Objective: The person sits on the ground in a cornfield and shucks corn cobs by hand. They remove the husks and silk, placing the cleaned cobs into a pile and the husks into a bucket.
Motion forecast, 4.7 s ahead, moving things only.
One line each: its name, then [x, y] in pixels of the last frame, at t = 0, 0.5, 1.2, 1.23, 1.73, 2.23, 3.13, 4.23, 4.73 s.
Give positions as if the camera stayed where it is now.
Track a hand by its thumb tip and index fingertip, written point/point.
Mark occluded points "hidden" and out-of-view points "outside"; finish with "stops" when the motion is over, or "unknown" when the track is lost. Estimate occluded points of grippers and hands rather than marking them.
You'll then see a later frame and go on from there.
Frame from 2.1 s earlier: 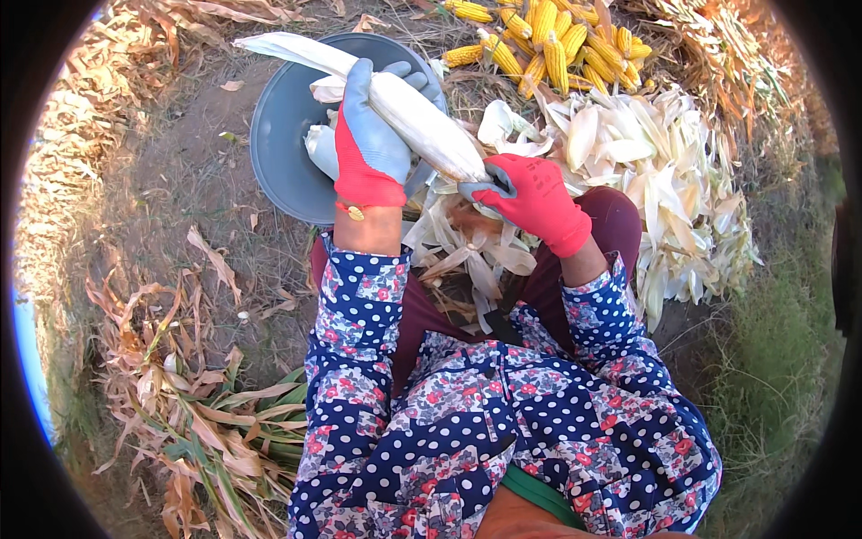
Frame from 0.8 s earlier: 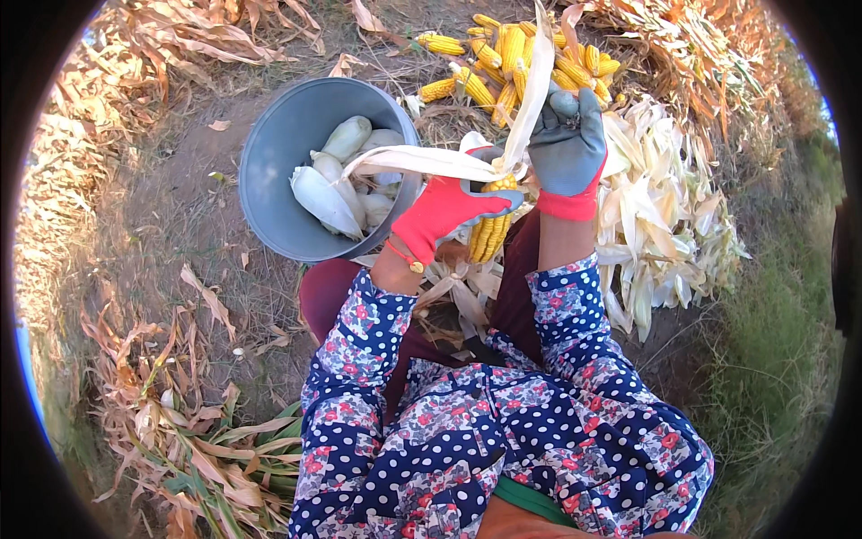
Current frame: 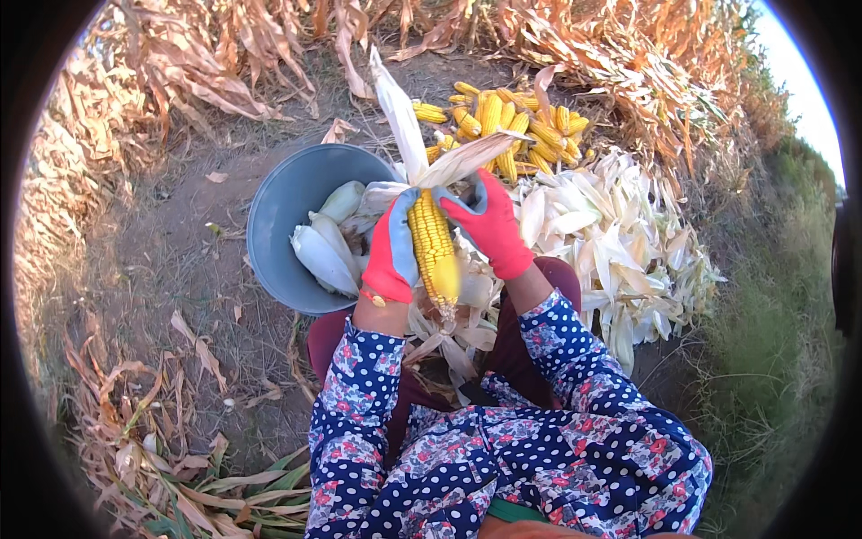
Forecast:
ear of corn: [434, 247] [420, 267] [437, 272] [439, 272] [389, 243] [394, 202] [420, 248] [459, 243] [446, 264]
left hand: [404, 194]/[429, 193] [401, 211]/[424, 211] [434, 222]/[450, 233] [433, 222]/[450, 233] [350, 186]/[396, 189] [351, 150]/[387, 151] [403, 182]/[450, 192] [475, 255]/[471, 222] [453, 259]/[453, 236]
right hand: [439, 205]/[455, 178] [401, 202]/[410, 190] [460, 161]/[432, 178] [472, 157]/[443, 172] [620, 186]/[602, 159] [417, 217]/[391, 209] [441, 206]/[420, 201] [496, 169]/[457, 171] [456, 197]/[431, 212]

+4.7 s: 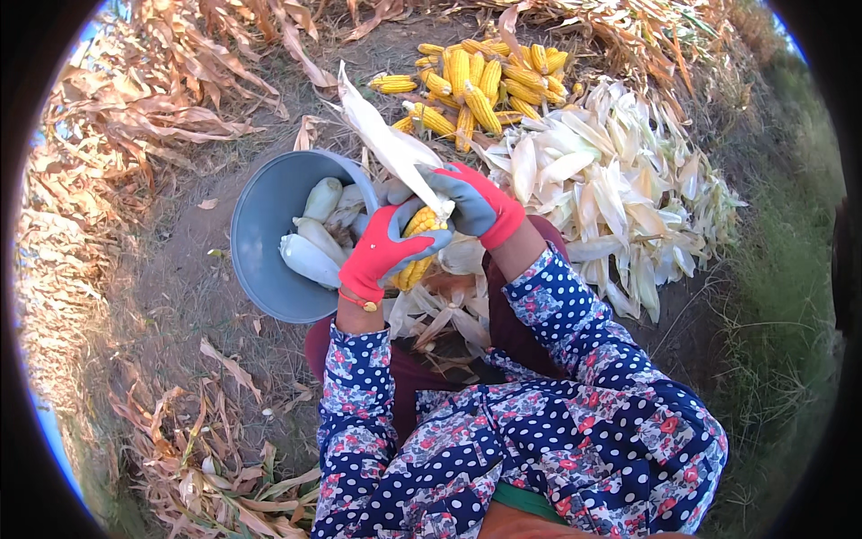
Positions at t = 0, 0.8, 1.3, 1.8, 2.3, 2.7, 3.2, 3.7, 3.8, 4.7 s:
ear of corn: [419, 245] [397, 232] [414, 236] [418, 247] [333, 226] [369, 196] hidden hidden hidden hidden
large ear of corn in pale husk: [310, 260] [310, 260] [310, 260] [310, 260] [310, 260] [310, 260] [310, 260] [310, 260] [324, 256] [296, 232]
left hand: [424, 240]/[423, 213] [410, 198]/[386, 180] [441, 223]/[419, 192] [433, 237]/[426, 197] [274, 199]/[308, 184] [295, 195]/[300, 185] [218, 230]/[238, 209] [291, 227]/[268, 235] [309, 218]/[279, 222] [274, 211]/[243, 215]
right hand: [412, 174]/[392, 196] [571, 112]/[539, 89] [421, 142]/[395, 159] [481, 117]/[465, 126] [400, 213]/[378, 196] [397, 213]/[397, 222] [411, 123]/[390, 140] [436, 119]/[409, 130] [450, 111]/[423, 120] [442, 112]/[421, 126]

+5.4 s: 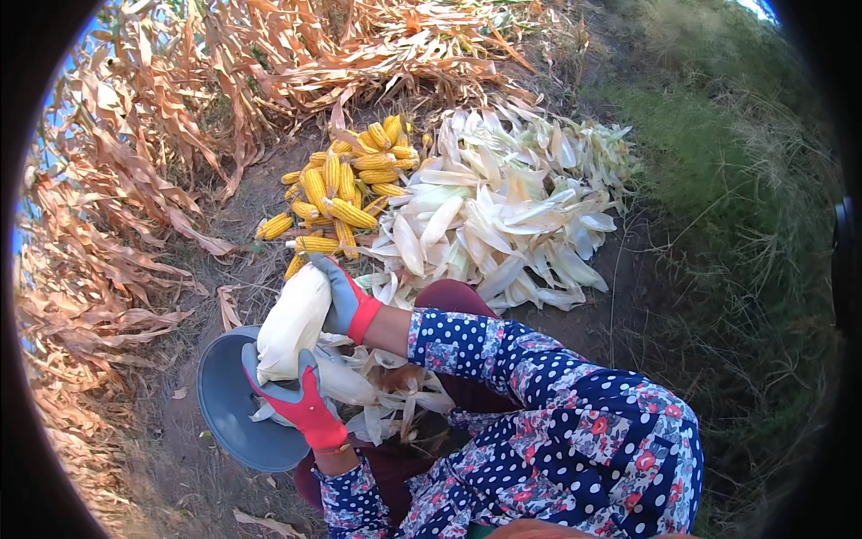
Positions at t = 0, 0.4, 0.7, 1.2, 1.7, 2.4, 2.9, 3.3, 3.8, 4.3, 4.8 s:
large ear of corn in pale husk: [294, 321] [316, 300] [297, 337] [272, 332] [244, 356] [179, 453] [224, 371] [228, 377] [256, 358] [281, 349] [231, 384]
left hand: [293, 362]/[247, 350] [313, 386]/[279, 357] [356, 355]/[299, 338] [332, 341]/[273, 326] [281, 348]/[275, 324] [179, 429]/[186, 393] [241, 368]/[261, 338] [262, 357]/[249, 345] [308, 358]/[270, 335] [328, 369]/[280, 333] [234, 366]/[237, 348]
right hand: [316, 248]/[292, 270] [319, 226]/[308, 229] [302, 279]/[293, 287] [281, 268]/[269, 272] [296, 255]/[275, 268] [355, 398]/[342, 366] [279, 361]/[272, 363] [298, 394]/[276, 344] [274, 314]/[271, 314] [305, 305]/[305, 307] [308, 284]/[289, 302]

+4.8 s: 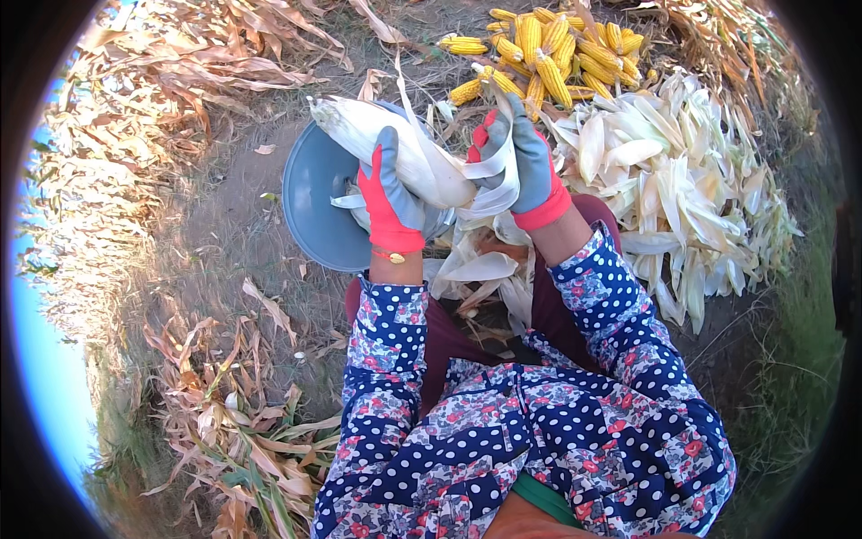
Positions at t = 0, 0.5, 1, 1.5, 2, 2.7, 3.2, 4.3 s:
large ear of corn in pale husk: [396, 151] [328, 173] [383, 152] [395, 149] [327, 170] [389, 128] [447, 127] [415, 128]
left hand: [374, 139]/[384, 125] [286, 169]/[308, 147] [378, 135]/[376, 126] [368, 134]/[394, 124] [275, 173]/[312, 141] [413, 140]/[391, 124] [464, 161]/[440, 122] [444, 161]/[422, 120]
right hand: [528, 109]/[495, 112] [439, 192]/[433, 134] [441, 158]/[448, 130] [495, 128]/[499, 138] [661, 89]/[617, 70] [426, 208]/[452, 138] [471, 129]/[467, 117] [657, 108]/[615, 81]

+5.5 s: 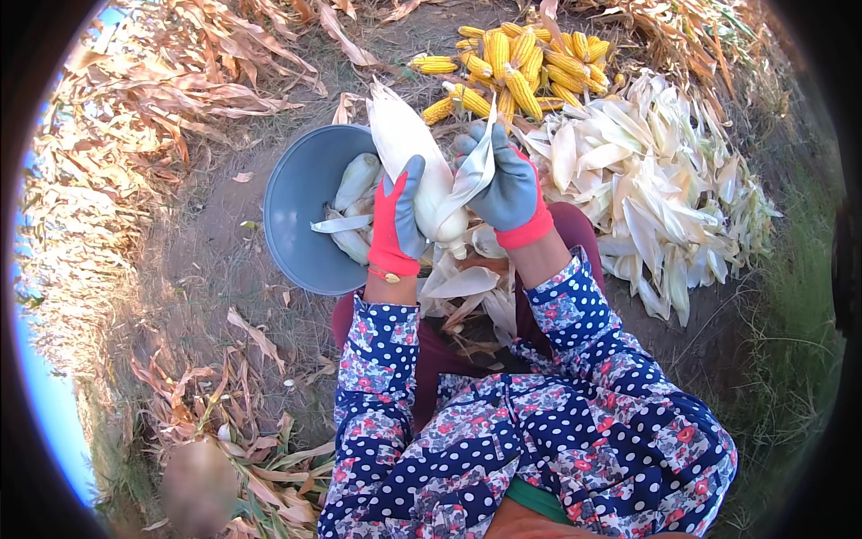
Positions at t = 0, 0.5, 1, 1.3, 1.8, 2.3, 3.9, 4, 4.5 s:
large ear of corn in pale husk: [415, 164] [323, 176] [353, 160] [359, 166] [376, 169] [365, 183] [419, 188] [416, 188] [288, 202]
left hand: [416, 165]/[420, 146] [289, 167]/[310, 147] [345, 173]/[364, 142] [359, 168]/[348, 143] [385, 163]/[345, 146] [337, 163]/[366, 145] [411, 166]/[406, 140] [400, 163]/[398, 141] [229, 207]/[258, 177]
right hand: [505, 132]/[476, 129] [484, 270]/[470, 288] [419, 226]/[406, 192] [412, 238]/[414, 176] [410, 199]/[413, 153] [463, 142]/[446, 166] [490, 124]/[466, 139] [489, 128]/[464, 143] [478, 234]/[459, 218]

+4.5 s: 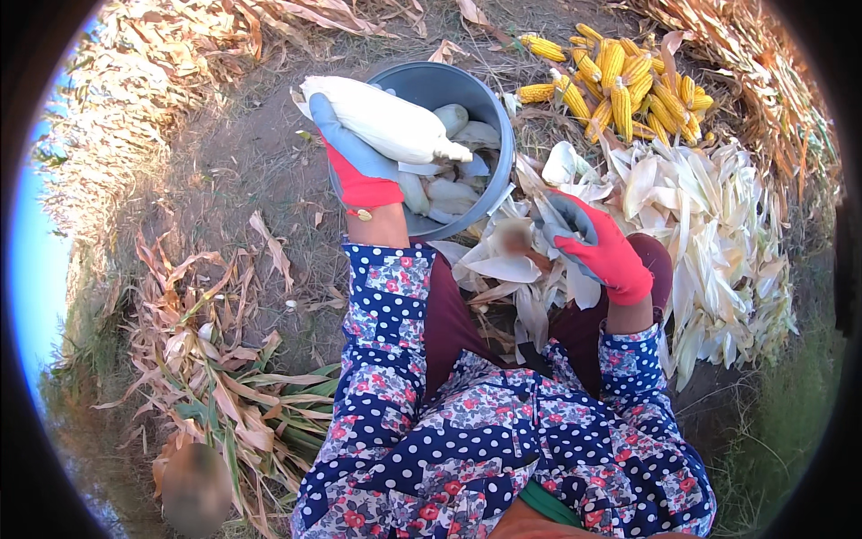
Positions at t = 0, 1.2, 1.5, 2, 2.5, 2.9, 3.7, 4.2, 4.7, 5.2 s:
large ear of corn in pale husk: [377, 121] [606, 156] [652, 171] [629, 170] [495, 82] [478, 84] [524, 126] [475, 92] [512, 103] [484, 107]
left hand: [312, 104]/[351, 85] [437, 97]/[487, 99] [491, 105]/[536, 107] [594, 189]/[584, 133] [498, 129]/[543, 104] [477, 140]/[469, 110] [487, 135]/[523, 141] [442, 119]/[475, 111] [513, 140]/[507, 101] [474, 112]/[491, 99]
right hand: [568, 225]/[549, 202] [651, 149]/[627, 130] [693, 168]/[678, 148] [669, 163]/[659, 138] [544, 209]/[551, 134] [476, 220]/[497, 163] [494, 246]/[503, 233] [531, 230]/[526, 213] [627, 141]/[642, 104] [593, 109]/[586, 99]

